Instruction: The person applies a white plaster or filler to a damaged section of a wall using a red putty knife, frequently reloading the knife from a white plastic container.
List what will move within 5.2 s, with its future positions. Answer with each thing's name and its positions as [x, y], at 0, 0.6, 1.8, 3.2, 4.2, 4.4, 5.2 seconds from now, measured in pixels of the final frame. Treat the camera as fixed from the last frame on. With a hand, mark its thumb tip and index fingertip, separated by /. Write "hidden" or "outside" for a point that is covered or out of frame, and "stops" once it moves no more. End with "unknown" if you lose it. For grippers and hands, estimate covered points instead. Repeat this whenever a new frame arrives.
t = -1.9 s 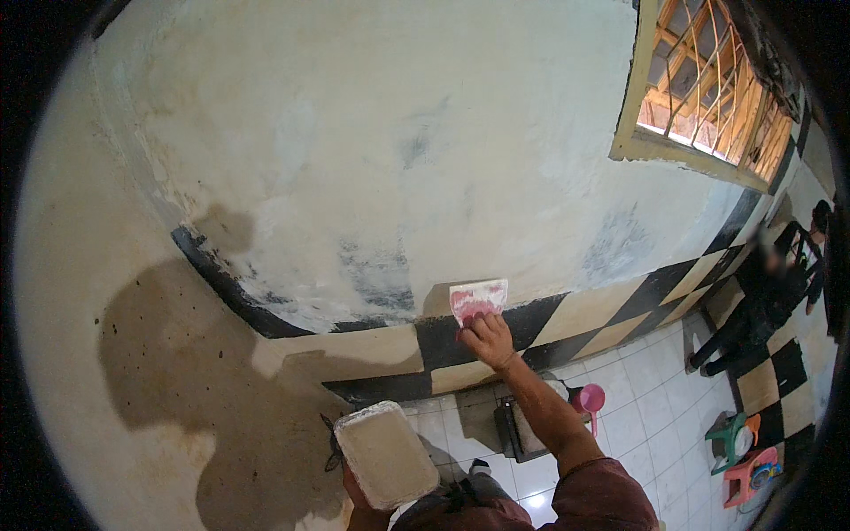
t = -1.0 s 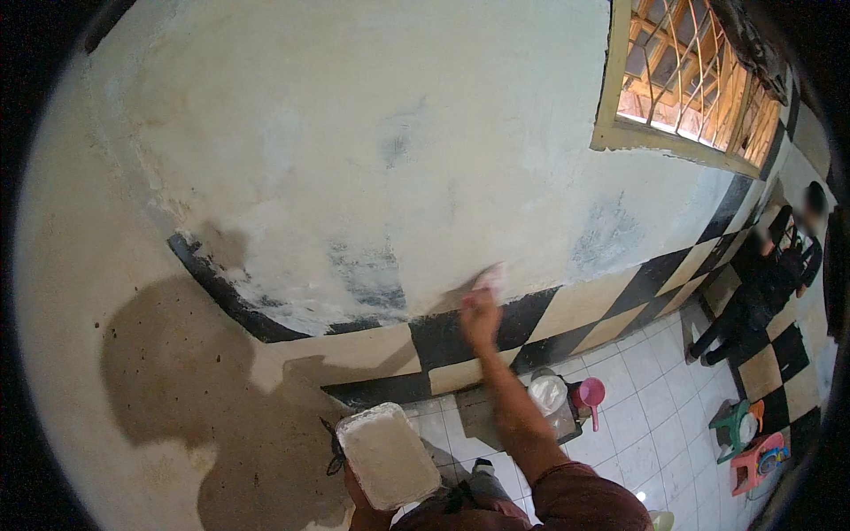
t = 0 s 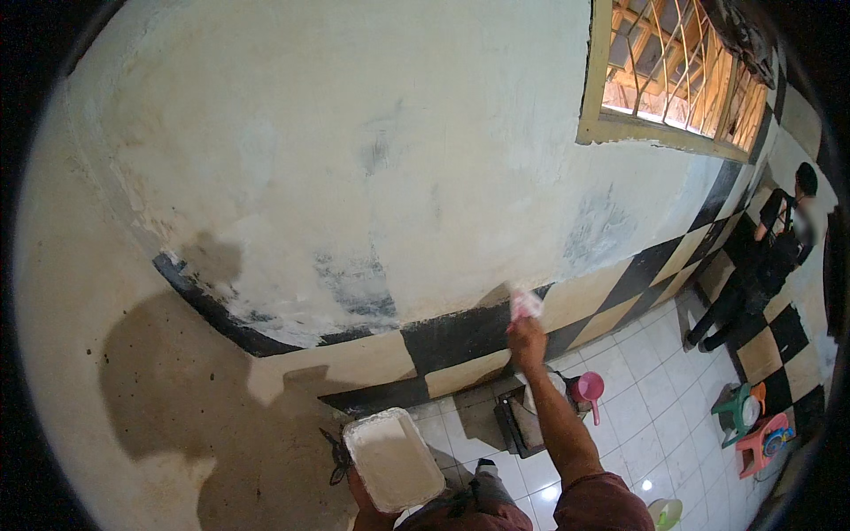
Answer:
red putty knife: [525, 307] [314, 338] [442, 411] [524, 329] [530, 316] [520, 295] [495, 305]
white plastic plaster container: [393, 459] [371, 478] [434, 423] [445, 394] [452, 414] [452, 414] [434, 420]
left hand: [348, 461]/[373, 438] [334, 485]/[352, 462] [398, 411]/[430, 395] [404, 401]/[426, 377] [412, 429]/[430, 399] [415, 427]/[430, 399] [398, 434]/[414, 404]
right hand: [514, 325]/[514, 323] [312, 366]/[311, 357] [444, 388]/[443, 402] [543, 329]/[534, 322] [544, 308]/[539, 308] [534, 283]/[534, 284] [518, 292]/[517, 296]

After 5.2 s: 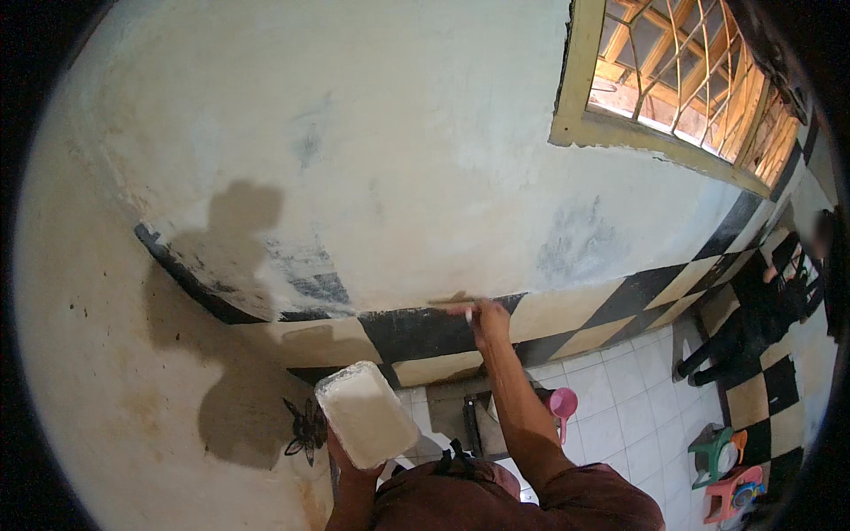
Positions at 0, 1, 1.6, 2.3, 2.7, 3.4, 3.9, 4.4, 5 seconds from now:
red putty knife: [456, 307] [419, 316] [513, 313] [388, 335] [540, 266] [497, 320] [354, 320] [426, 301] [471, 297]
white plastic plaster container: [367, 414] [329, 424] [325, 424] [311, 430] [314, 438] [307, 445] [306, 450] [317, 445] [307, 458]
left hand: [328, 420]/[350, 395] [292, 422]/[315, 402] [288, 419]/[313, 398] [275, 432]/[298, 411] [274, 441]/[296, 422] [275, 443]/[294, 425] [277, 454]/[293, 434] [278, 440]/[303, 423] [270, 454]/[291, 437]
right hand: [482, 297]/[481, 301] [441, 299]/[438, 307] [505, 326]/[508, 334] [384, 358]/[386, 355] [503, 282]/[505, 283] [492, 332]/[492, 336] [349, 343]/[354, 342] [448, 296]/[445, 298] [442, 314]/[443, 312]

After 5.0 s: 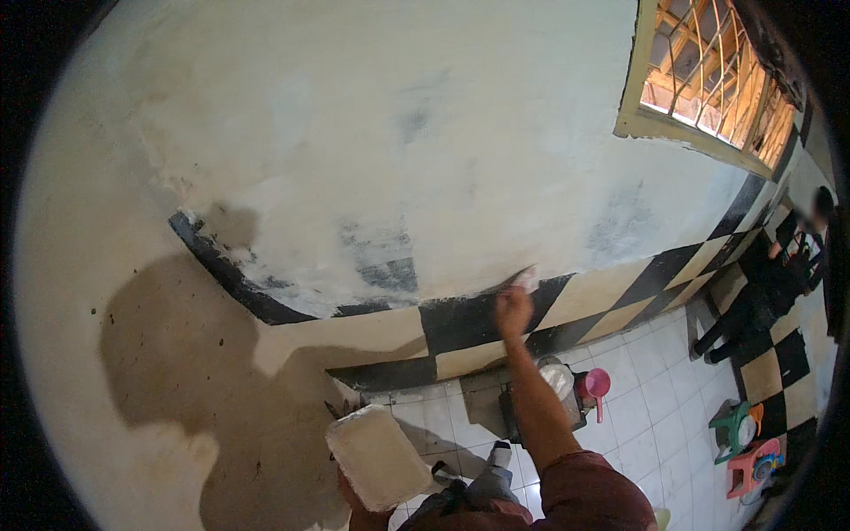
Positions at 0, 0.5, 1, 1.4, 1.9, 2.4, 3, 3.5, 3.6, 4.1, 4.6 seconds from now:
red putty knife: [526, 280] [433, 339] [481, 280] [571, 270] [438, 318] [407, 300] [493, 277] [449, 295] [456, 279] [433, 294] [526, 392]
white plastic plaster container: [379, 457] [380, 453] [389, 440] [393, 447] [387, 444] [393, 438] [390, 442] [388, 445] [384, 447] [390, 442] [455, 417]
left hand: [337, 458]/[359, 436] [339, 459]/[360, 436] [349, 441]/[373, 420] [353, 445]/[376, 426] [345, 447]/[367, 426] [352, 443]/[376, 423] unknown
right hand: [498, 299]/[500, 297] [433, 349]/[434, 354] [503, 271]/[502, 270] [551, 287]/[554, 288] [437, 341]/[440, 338] [400, 328]/[401, 319] [464, 297]/[467, 296] [470, 288]/[463, 291] [475, 279]/[471, 280] [434, 314]/[440, 320] [551, 385]/[552, 378]

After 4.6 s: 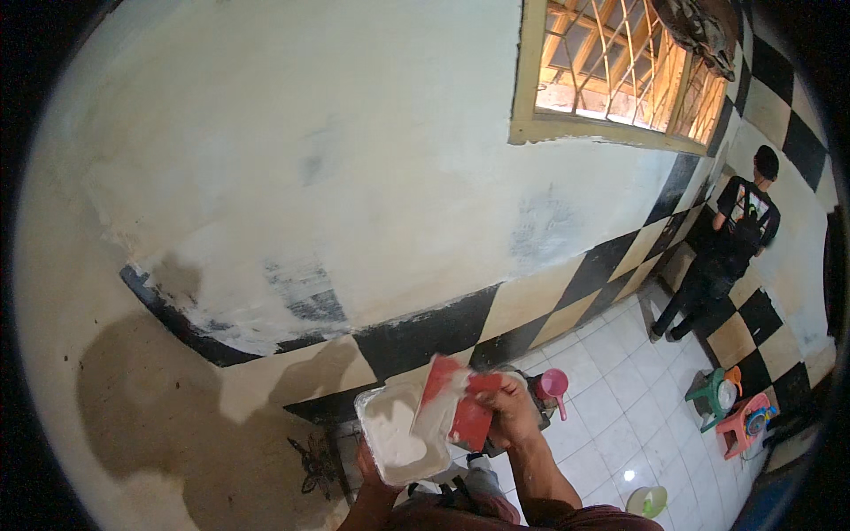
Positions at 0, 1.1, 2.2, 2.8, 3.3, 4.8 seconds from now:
red putty knife: [456, 402] [513, 352] [548, 318] [551, 222] [531, 245] [514, 274]
white plastic plaster container: [401, 434] [516, 365] [508, 343] [472, 375] [459, 387] [454, 397]
left hand: [371, 435]/[389, 418] [515, 399]/[493, 349] [477, 344]/[498, 324] [439, 385]/[455, 357] [423, 398]/[439, 368] [423, 414]/[433, 384]
right hand: [479, 393]/[480, 386] [517, 333]/[519, 337] [563, 300]/[550, 303] [548, 231]/[553, 234] [524, 265]/[530, 266] [510, 294]/[508, 289]

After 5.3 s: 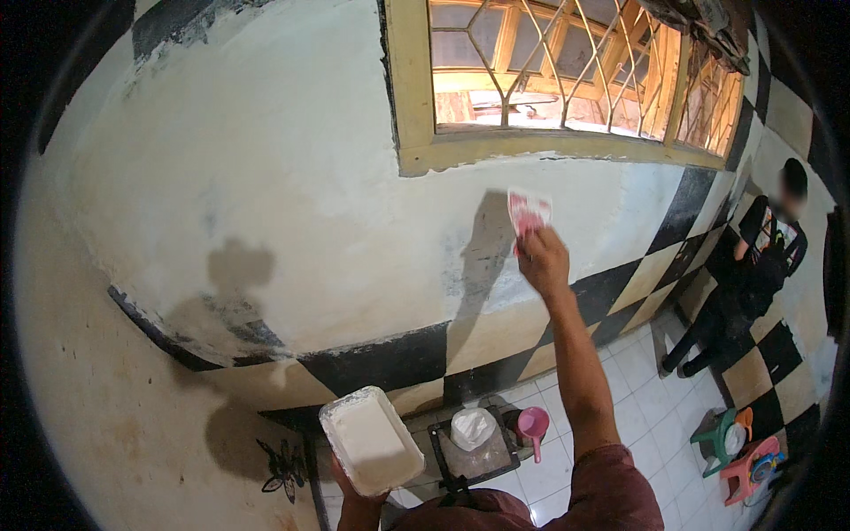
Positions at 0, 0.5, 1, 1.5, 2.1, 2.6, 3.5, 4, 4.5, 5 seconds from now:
red putty knife: [529, 215] [483, 307] [464, 295] [500, 249] [496, 282] [525, 255] [388, 310] [507, 219] [510, 287] [504, 296]
right hand: [521, 246]/[526, 245] [477, 334]/[476, 327] [459, 317]/[462, 312] [477, 268]/[479, 266] [482, 312]/[481, 307] [516, 290]/[516, 287] [384, 336]/[386, 332] [493, 258]/[497, 257] [512, 313]/[505, 300] [498, 323]/[494, 317]

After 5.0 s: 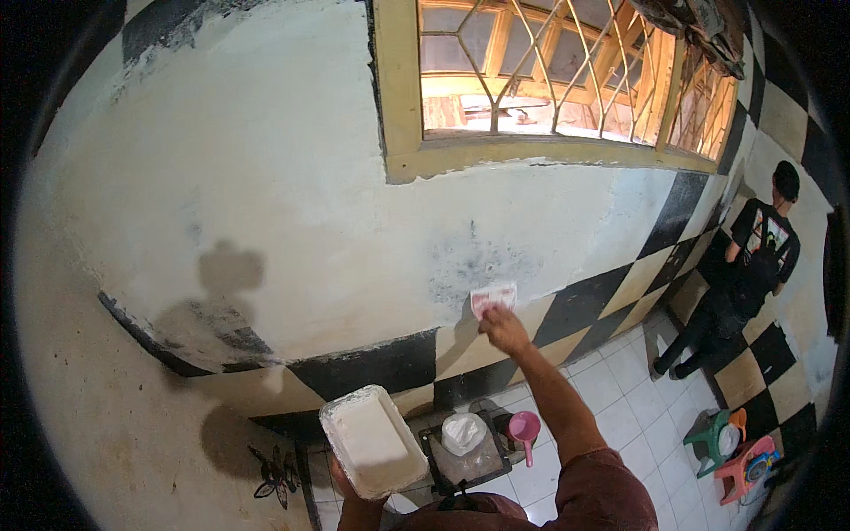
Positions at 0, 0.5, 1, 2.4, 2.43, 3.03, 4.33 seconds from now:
red putty knife: [493, 301] [444, 218] [462, 247] [401, 319] [392, 323] [458, 343] [431, 435]
white plastic plaster container: [373, 442] [367, 447] [367, 448] [363, 452] [362, 453] [373, 449] [395, 441]
left hand: [332, 449]/[355, 420] [328, 454]/[351, 426] [329, 451]/[352, 425] [326, 458]/[346, 437] [325, 459]/[345, 438] [335, 456]/[356, 435] [358, 437]/[386, 417]
right hand: [487, 329]/[482, 323] [436, 267]/[434, 263] [453, 297]/[450, 289] [391, 337]/[396, 336] [386, 347]/[391, 346] [458, 364]/[457, 365] [437, 423]/[437, 419]

